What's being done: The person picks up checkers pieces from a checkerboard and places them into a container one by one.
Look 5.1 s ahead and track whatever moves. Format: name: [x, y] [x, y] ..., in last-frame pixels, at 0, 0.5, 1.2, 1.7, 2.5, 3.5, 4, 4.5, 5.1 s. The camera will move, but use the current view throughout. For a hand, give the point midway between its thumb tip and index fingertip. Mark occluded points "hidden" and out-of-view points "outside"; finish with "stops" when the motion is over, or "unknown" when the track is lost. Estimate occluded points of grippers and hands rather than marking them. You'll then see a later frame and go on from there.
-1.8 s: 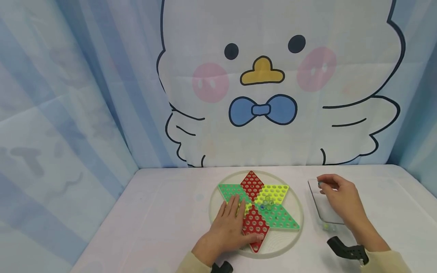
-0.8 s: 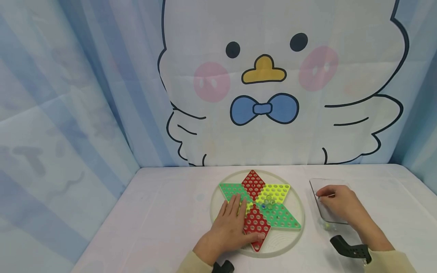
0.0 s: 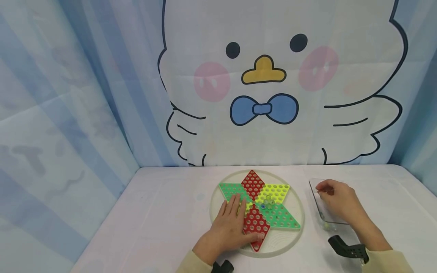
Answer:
right hand: [318, 190] [313, 178] [298, 179] [285, 185] [275, 192] [271, 197] stops

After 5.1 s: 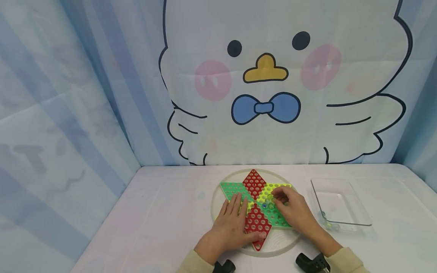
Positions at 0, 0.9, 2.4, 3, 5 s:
clear greenish glass marble: [274, 199] [279, 192] [304, 177] [317, 178] hidden
right hand: [273, 196] [279, 188] [303, 174] [317, 174] [318, 191]

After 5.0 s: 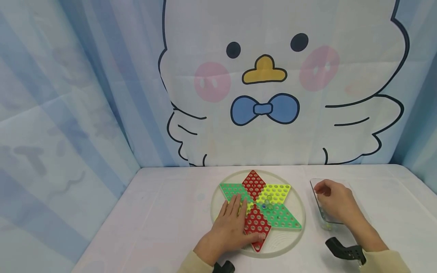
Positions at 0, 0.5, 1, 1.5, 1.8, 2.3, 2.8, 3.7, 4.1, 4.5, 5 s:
green glass marble: [270, 207] [270, 207] [270, 207] [270, 207] [270, 207] [270, 207] [270, 205] [270, 204] [274, 200] [279, 195] [286, 190]
right hand: [317, 191] [308, 180] [294, 184] [282, 190] [275, 194] [272, 201] [270, 204] [269, 202] [273, 196] [279, 191] [286, 187]

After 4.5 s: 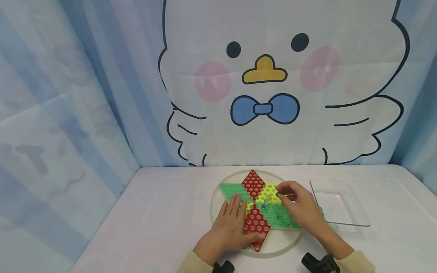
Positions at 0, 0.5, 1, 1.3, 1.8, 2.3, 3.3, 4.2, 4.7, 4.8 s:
green glass marble: [279, 195] [285, 190] [291, 188] [300, 184] [313, 182] [318, 187] hidden hidden hidden hidden
right hand: [278, 191] [286, 187] [292, 184] [300, 181] [314, 177] [317, 181] [320, 196] [313, 179] [301, 180] [298, 181]

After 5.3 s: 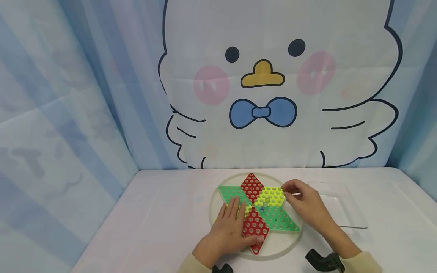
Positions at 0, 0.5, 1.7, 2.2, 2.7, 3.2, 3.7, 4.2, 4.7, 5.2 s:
yellow glass marble: [268, 200] [268, 200] [268, 200] [267, 199] [267, 199] [268, 194] [271, 190] [278, 184] [285, 179] [298, 177]
right hand: [284, 189] [275, 189] [268, 194] [266, 197] [266, 197] [268, 192] [272, 187] [278, 181] [285, 177] [298, 174]

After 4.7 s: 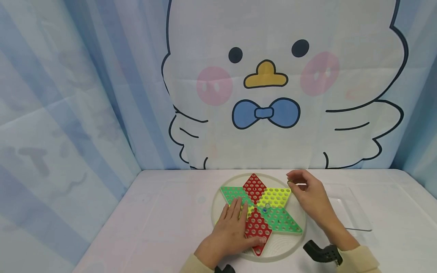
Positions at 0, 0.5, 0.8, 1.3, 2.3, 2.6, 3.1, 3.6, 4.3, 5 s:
yellow glass marble: [288, 180] [302, 178] [309, 178] [320, 182] [320, 195] [321, 199] [321, 202] [321, 206] hidden hidden
right hand: [288, 178] [302, 175] [309, 175] [320, 178] [321, 193] [320, 196] [321, 198] [320, 189] [308, 180] [289, 185]

